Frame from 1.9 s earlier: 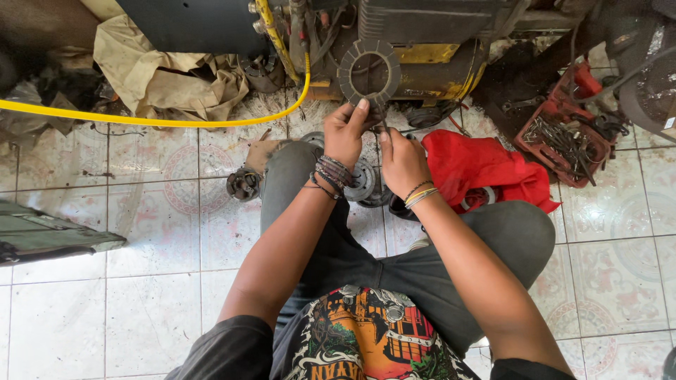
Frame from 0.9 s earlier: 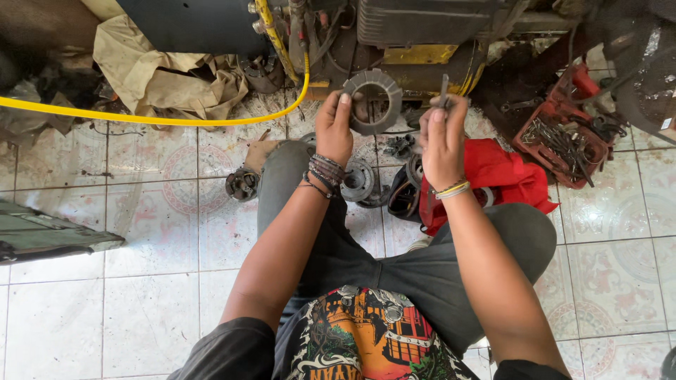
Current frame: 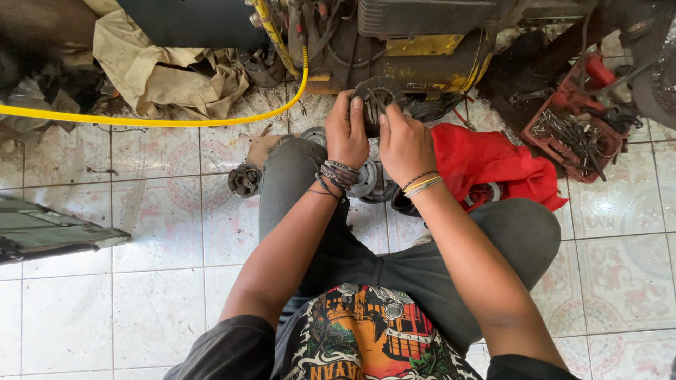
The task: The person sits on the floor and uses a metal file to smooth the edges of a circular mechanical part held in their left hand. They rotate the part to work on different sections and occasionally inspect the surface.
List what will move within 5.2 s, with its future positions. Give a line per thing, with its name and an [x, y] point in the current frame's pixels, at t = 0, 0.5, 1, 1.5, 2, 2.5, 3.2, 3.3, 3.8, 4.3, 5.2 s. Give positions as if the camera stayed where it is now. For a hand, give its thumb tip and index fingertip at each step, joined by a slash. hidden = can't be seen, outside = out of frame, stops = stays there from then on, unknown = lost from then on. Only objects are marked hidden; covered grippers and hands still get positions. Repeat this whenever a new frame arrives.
grooved ring-shaped clutch plate: [378, 104] [379, 108] [382, 116] [369, 124] [386, 116] [388, 115] [398, 109] [399, 108] [391, 107] [404, 119] [408, 158]
thin flat metal file: [399, 148] [400, 147] [419, 141] [416, 157] [424, 147] [428, 149] [429, 147] [431, 147] [421, 156] [602, 151] [458, 252]
left hand: [351, 99]/[364, 96] [353, 102]/[366, 99] [356, 102]/[370, 105] [349, 94]/[357, 120] [370, 106]/[377, 105] [359, 97]/[378, 104] [355, 98]/[374, 110] [364, 102]/[376, 107] [396, 126]/[403, 133] [407, 142]/[407, 151] [409, 179]/[400, 173]
right hand: [382, 117]/[387, 125] [382, 117]/[388, 127] [407, 103]/[397, 104] [392, 120]/[389, 121] [420, 106]/[414, 114] [423, 106]/[421, 114] [434, 101]/[425, 113] [435, 101]/[427, 112] [429, 105]/[417, 113] [664, 121]/[604, 112] [445, 225]/[441, 189]

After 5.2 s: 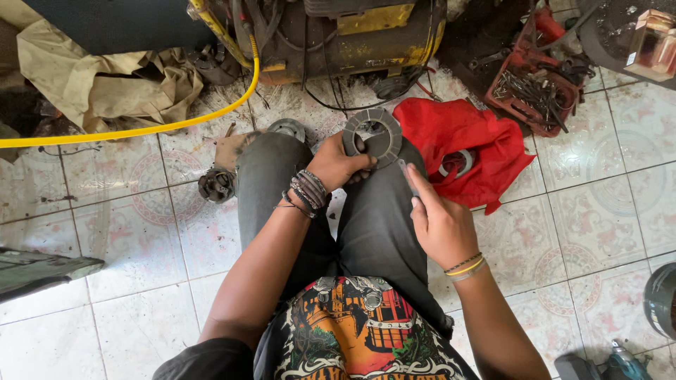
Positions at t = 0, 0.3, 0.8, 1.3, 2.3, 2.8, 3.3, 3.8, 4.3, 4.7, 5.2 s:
grooved ring-shaped clutch plate: [373, 138] [375, 140] [387, 154] [385, 156] stops
thin flat metal file: [433, 225] [426, 221] [434, 233] [420, 234] [409, 231] [409, 232] [409, 230] [408, 229] [408, 231] [408, 232] [419, 229]
left hand: [377, 160]/[367, 155] [378, 164]/[375, 163] [384, 171]/[377, 164] [386, 179]/[367, 153] [379, 179]/[361, 156] [379, 178]/[361, 156] [378, 180]/[362, 159] [375, 180]/[359, 159] [375, 180]/[359, 158] [378, 180]/[360, 159] [378, 179]/[360, 150]
right hand: [418, 200]/[408, 166] [415, 204]/[405, 167] [417, 207]/[414, 175] [409, 219]/[408, 181] [399, 219]/[397, 179] [400, 221]/[397, 180] [400, 220]/[397, 181] [399, 221]/[395, 179] [398, 223]/[394, 181] [398, 224]/[395, 181] [411, 214]/[415, 170]

